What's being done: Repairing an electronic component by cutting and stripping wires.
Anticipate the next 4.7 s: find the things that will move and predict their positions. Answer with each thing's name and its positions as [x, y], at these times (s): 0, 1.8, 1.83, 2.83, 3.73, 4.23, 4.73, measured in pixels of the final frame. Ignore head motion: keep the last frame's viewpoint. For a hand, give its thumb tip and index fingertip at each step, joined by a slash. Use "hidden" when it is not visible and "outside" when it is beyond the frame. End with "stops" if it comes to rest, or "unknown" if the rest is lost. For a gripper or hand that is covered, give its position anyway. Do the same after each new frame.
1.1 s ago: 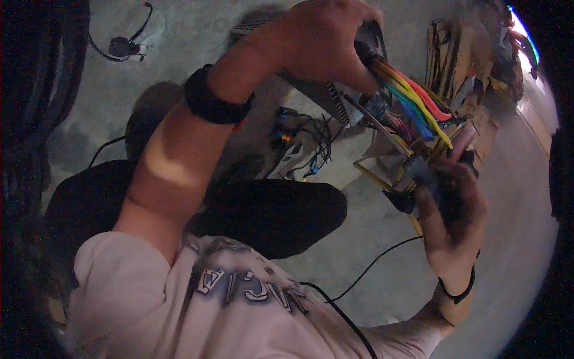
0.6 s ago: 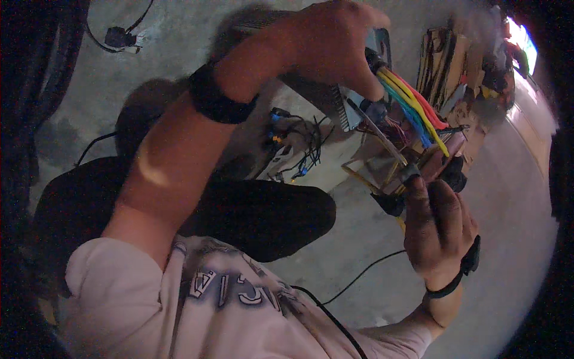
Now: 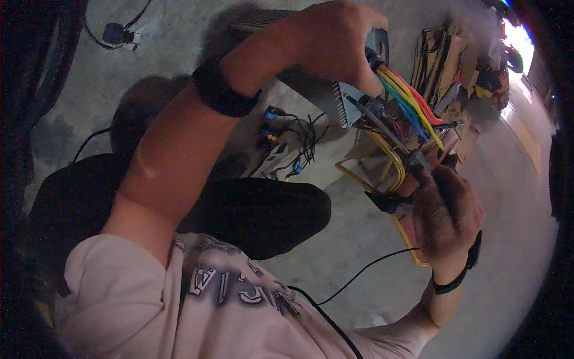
left hand: [368, 86]/[371, 25] [370, 81]/[369, 28] [369, 81]/[369, 27] [367, 82]/[373, 25] [368, 83]/[367, 20] [368, 89]/[370, 19] [366, 85]/[363, 16]
right hand: [428, 192]/[424, 170] [416, 187]/[423, 155] [416, 187]/[422, 155] [423, 184]/[433, 151] [431, 183]/[433, 153] [416, 183]/[426, 153] [424, 181]/[427, 156]

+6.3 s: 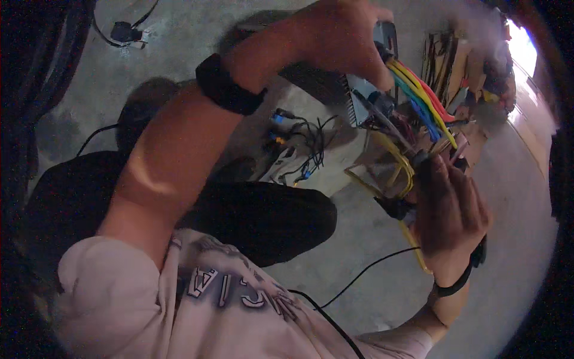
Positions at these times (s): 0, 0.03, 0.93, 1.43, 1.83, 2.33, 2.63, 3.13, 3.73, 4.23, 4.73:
finned metal controller box with colored wires: [350, 83] [350, 84] [349, 83] [355, 80] [354, 82] [354, 83] [353, 84] [331, 65] [340, 73] stops
black and red screwdriver: [418, 156] [418, 157] [419, 158] [429, 160] [429, 159] [426, 156] [421, 161] [421, 173] [414, 176] stops
left hand: [377, 79]/[379, 17] [374, 76]/[376, 14] [377, 79]/[377, 16] [373, 75]/[388, 31] [378, 80]/[385, 13] [376, 82]/[380, 13] [382, 81]/[376, 12] [375, 59]/[377, 15] [381, 62]/[389, 31] stops
right hand: [435, 189]/[439, 159] [432, 185]/[437, 156] [427, 184]/[435, 147] [447, 188]/[442, 156] [438, 187]/[448, 155] [437, 194]/[436, 153] [428, 188]/[440, 153] [430, 202]/[440, 179] [426, 197]/[433, 181] stops

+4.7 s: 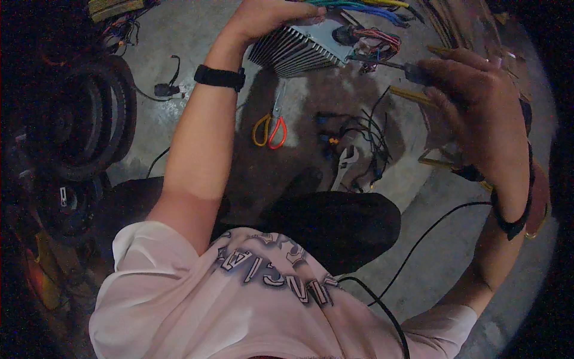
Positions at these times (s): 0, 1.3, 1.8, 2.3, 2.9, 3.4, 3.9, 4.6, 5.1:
black and red screwdriver: [413, 72] [402, 76] [399, 64] [399, 72] [400, 80] [399, 72] [404, 79] [388, 55] [397, 69]
left hand: [319, 10]/outside [316, 18]/outside [310, 12]/outside [314, 14]/outside [315, 12]/outside [317, 11]/outside [318, 10]/outside [312, 8]/outside [327, 24]/[315, 2]
right hand: [442, 93]/[430, 67] [434, 91]/[420, 72] [432, 78]/[417, 49] [425, 82]/[411, 56] [431, 109]/[415, 75] [434, 105]/[407, 71] [422, 89]/[417, 71] [415, 68]/[411, 52] [425, 77]/[419, 58]

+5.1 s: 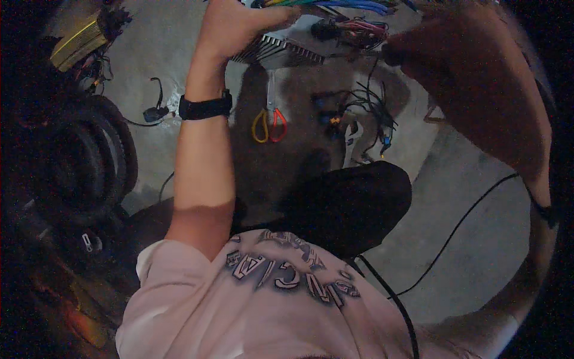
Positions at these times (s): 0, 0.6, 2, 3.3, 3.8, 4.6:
finned metal controller box with colored wires: [286, 38] [269, 29] [276, 33] [279, 29] [284, 30] [321, 30]
black and red screwdriver: [390, 55] [418, 71] [334, 104] [342, 95] [343, 95] [396, 116]
left hand: [298, 11]/outside outside [249, 4]/outside [257, 17]/outside [258, 26]/outside [284, 32]/outside
right hand: [424, 60]/[414, 39] [429, 79]/[424, 60] [333, 110]/[338, 101] [338, 103]/[346, 94] [339, 101]/[349, 94] [337, 57]/outside

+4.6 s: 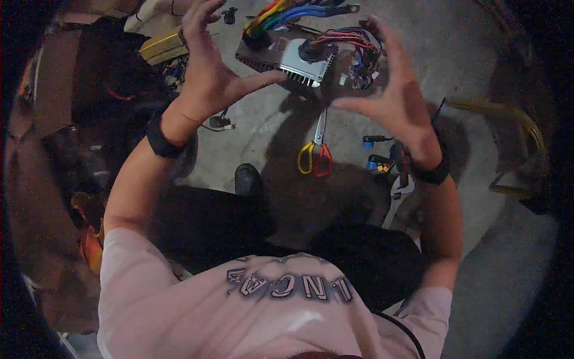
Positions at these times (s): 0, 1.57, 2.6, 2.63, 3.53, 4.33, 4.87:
finned metal controller box with colored wires: [290, 63] [291, 57] [288, 61] [287, 61] [299, 56] [310, 60] [308, 66]
black and red screwdriver: [403, 157] [403, 157] [403, 157] [403, 157] [403, 157] [403, 157] [396, 137]
left hand: [279, 67]/outside [275, 76]/[261, 16] [283, 81]/[262, 23] [283, 81]/[263, 23] [255, 46]/[252, 16] [281, 54]/[258, 18] [276, 60]/[259, 33]
right hand: [345, 91]/[375, 20] [315, 90]/[356, 30] [347, 74]/[358, 53] [334, 82]/[344, 57] [274, 120]/[275, 71] [405, 133]/[411, 122] [387, 152]/[399, 146]

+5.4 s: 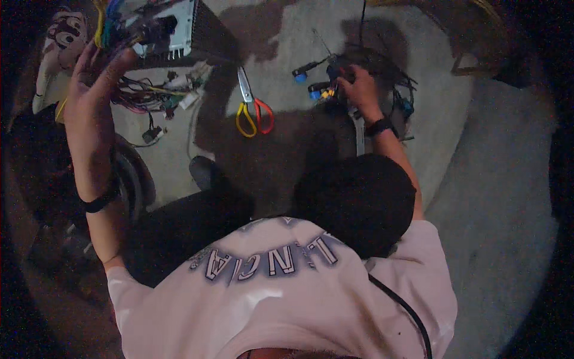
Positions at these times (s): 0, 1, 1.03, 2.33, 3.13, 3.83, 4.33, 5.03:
finned metal controller box with colored wires: [170, 34] [162, 28] [163, 28] [176, 29] [156, 31] [153, 29] [150, 36] [126, 56]
black and red screwdriver: [335, 66] [335, 64] [335, 64] [335, 63] [373, 9] outside outside outside
left hand: [126, 45]/[107, 31] [120, 45]/[104, 35] [121, 46]/[101, 35] [115, 61]/[94, 43] [135, 51]/[137, 13] [146, 48]/[144, 12] [148, 45]/[139, 16] [134, 60]/[111, 42]
right hand: [339, 77]/[349, 65] [308, 107]/[308, 94] [308, 108]/[306, 96] [333, 72]/[344, 58] [412, 35]/[406, 9] unknown

